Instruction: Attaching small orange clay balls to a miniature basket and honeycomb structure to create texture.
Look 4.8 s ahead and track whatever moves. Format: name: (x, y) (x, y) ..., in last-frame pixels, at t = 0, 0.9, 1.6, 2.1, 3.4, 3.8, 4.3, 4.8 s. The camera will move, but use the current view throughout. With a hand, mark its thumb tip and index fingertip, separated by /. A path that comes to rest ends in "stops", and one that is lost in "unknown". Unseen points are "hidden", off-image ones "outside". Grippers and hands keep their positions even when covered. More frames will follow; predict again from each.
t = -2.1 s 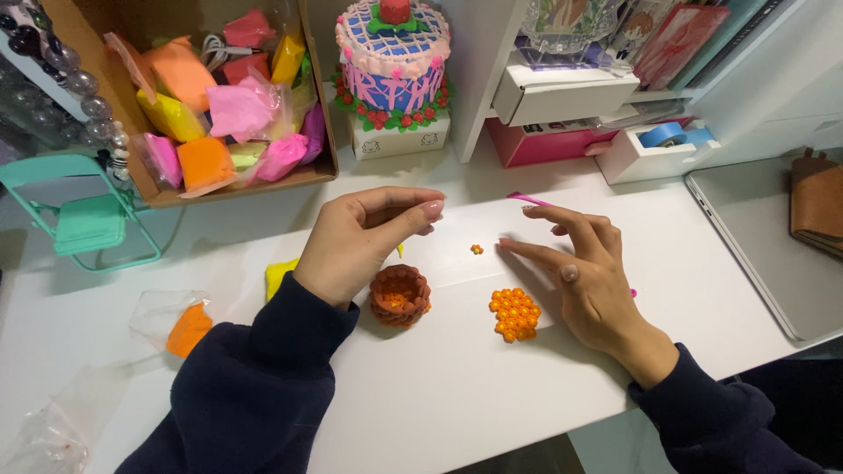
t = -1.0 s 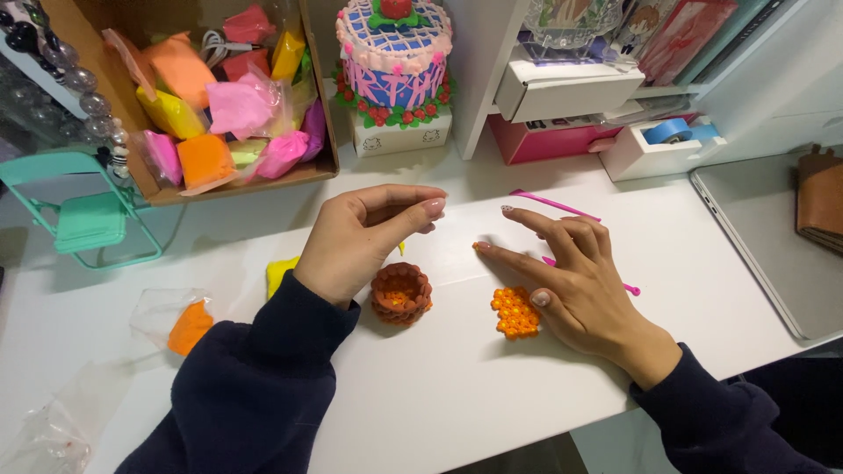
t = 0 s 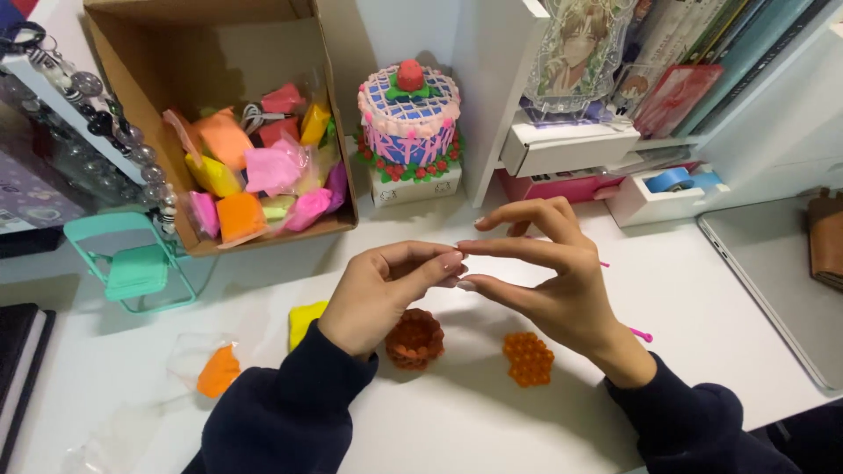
left hand: (454, 263)/(463, 257) (452, 254)/(461, 258) (474, 263)/(472, 266) (468, 265)/(464, 249) (457, 255)/(473, 261) (463, 266)/(479, 267) (470, 271)/(478, 281) (453, 251)/(462, 246)
right hand: (462, 281)/(465, 243) (477, 260)/(481, 250) (532, 280)/(530, 272) (536, 304)/(510, 285) (504, 272)/(506, 258) (481, 266)/(483, 254) (484, 274)/(484, 258) (528, 275)/(526, 255)

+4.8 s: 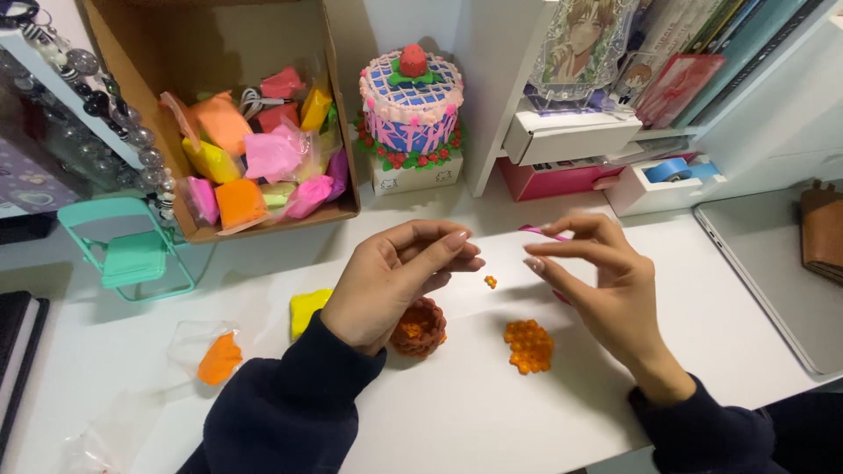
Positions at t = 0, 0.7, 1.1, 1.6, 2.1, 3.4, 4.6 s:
left hand: (460, 239)/(468, 235) (449, 233)/(455, 222) (441, 227)/(444, 223) (449, 236)/(451, 218) (448, 233)/(453, 218) (447, 235)/(455, 219) (453, 240)/(461, 225)
right hand: (533, 264)/(531, 244) (554, 288)/(529, 270) (575, 303)/(537, 286) (574, 317)/(530, 284) (579, 308)/(534, 282) (581, 310)/(512, 273) (545, 308)/(489, 273)

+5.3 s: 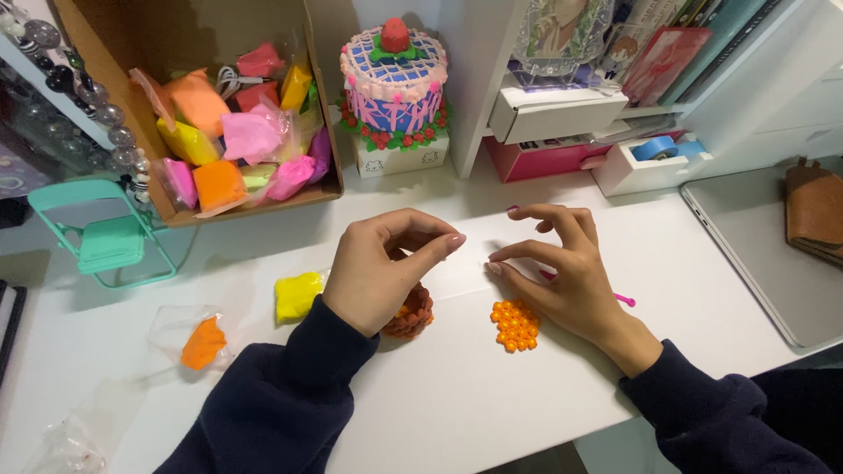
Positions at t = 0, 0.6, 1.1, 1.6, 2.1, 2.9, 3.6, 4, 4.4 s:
left hand: (459, 241)/(456, 235) (469, 232)/(465, 238) (469, 229)/(467, 245) (450, 214)/(453, 227) stops
right hand: (495, 264)/(495, 255) (472, 258)/(473, 234) (474, 248)/(479, 237) (514, 234)/(514, 231) (549, 239)/(514, 240) (560, 241)/(513, 239) (562, 286)/(494, 263) (546, 302)/(491, 267) (527, 314)/(492, 269)

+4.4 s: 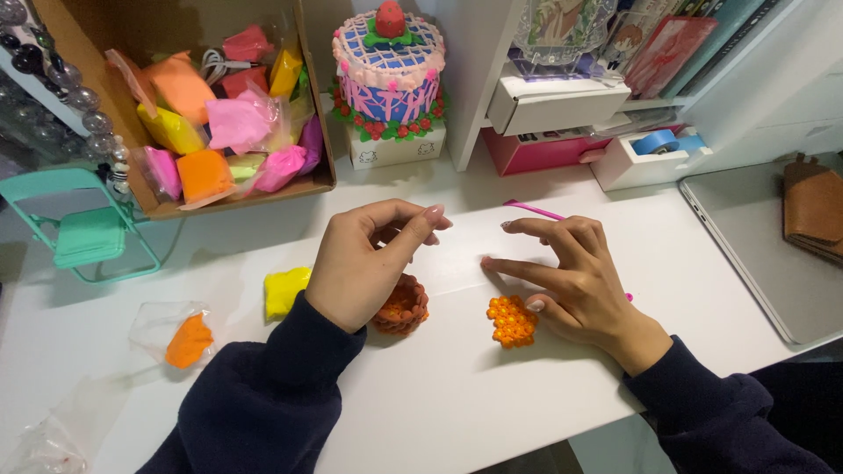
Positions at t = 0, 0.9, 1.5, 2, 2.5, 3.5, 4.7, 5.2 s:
small orange clay ball cluster: (488, 262) (488, 262) (488, 262) (488, 263) (489, 263) (473, 231) (449, 221) (457, 229)
left hand: (442, 207)/(444, 223) (442, 207)/(445, 223) (442, 208)/(445, 222) (442, 208)/(445, 222) (443, 209)/(446, 222) (455, 222)/(456, 208) (444, 220)/(437, 209) (455, 232)/(445, 217)
right hand: (523, 311)/(487, 264) (512, 307)/(494, 266) (513, 307)/(495, 259) (508, 309)/(496, 271) (508, 253)/(492, 238) (476, 231)/(472, 223) (455, 244)/(447, 200) (453, 245)/(450, 211)

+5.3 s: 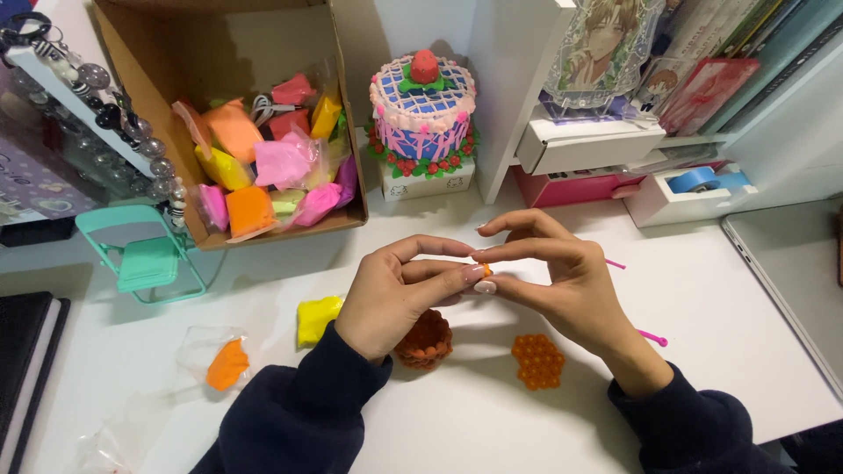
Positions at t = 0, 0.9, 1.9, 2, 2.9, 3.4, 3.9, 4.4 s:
small orange clay ball cluster: (486, 270) (481, 271) hidden hidden (489, 288) stops
left hand: (486, 275)/(477, 255) (490, 277)/(481, 248) (487, 290)/(482, 249) (488, 293)/(483, 249) (491, 302)/(486, 243) stops
right hand: (480, 288)/(479, 256) (478, 293)/(479, 260) (484, 295)/(483, 277) (482, 301)/(477, 265) (487, 299)/(485, 277) stops

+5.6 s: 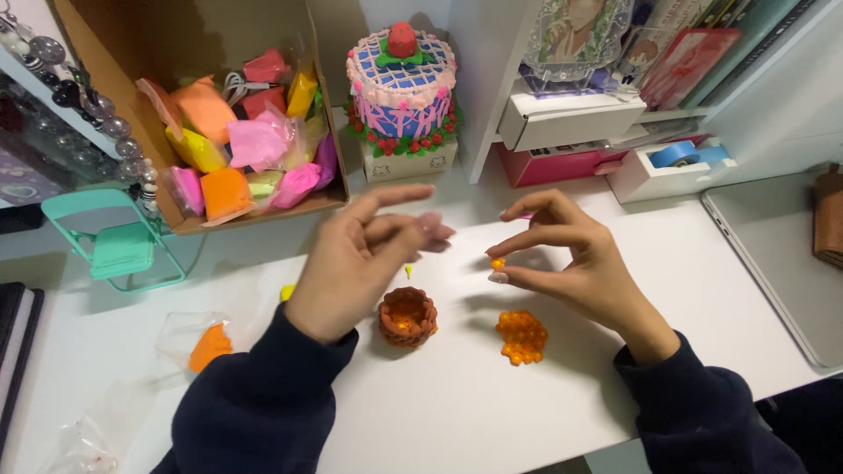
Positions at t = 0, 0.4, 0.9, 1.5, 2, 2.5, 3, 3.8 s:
pink plastic clay knife: hidden hidden (592, 298) (555, 271) (547, 297) (546, 298) (544, 298) (538, 303)
left hand: (434, 224)/(433, 194) (438, 228)/(440, 203) (434, 223)/(432, 206) (468, 264)/(469, 246) (464, 263)/(465, 252) (463, 265)/(464, 254) (463, 265)/(463, 257) (540, 353)/(489, 274)
right hand: (496, 275)/(490, 252) (509, 291)/(499, 260) (600, 305)/(597, 297) (563, 280)/(566, 279) (548, 298)/(555, 303) (544, 300)/(554, 307) (543, 302)/(554, 306) (534, 302)/(543, 311)

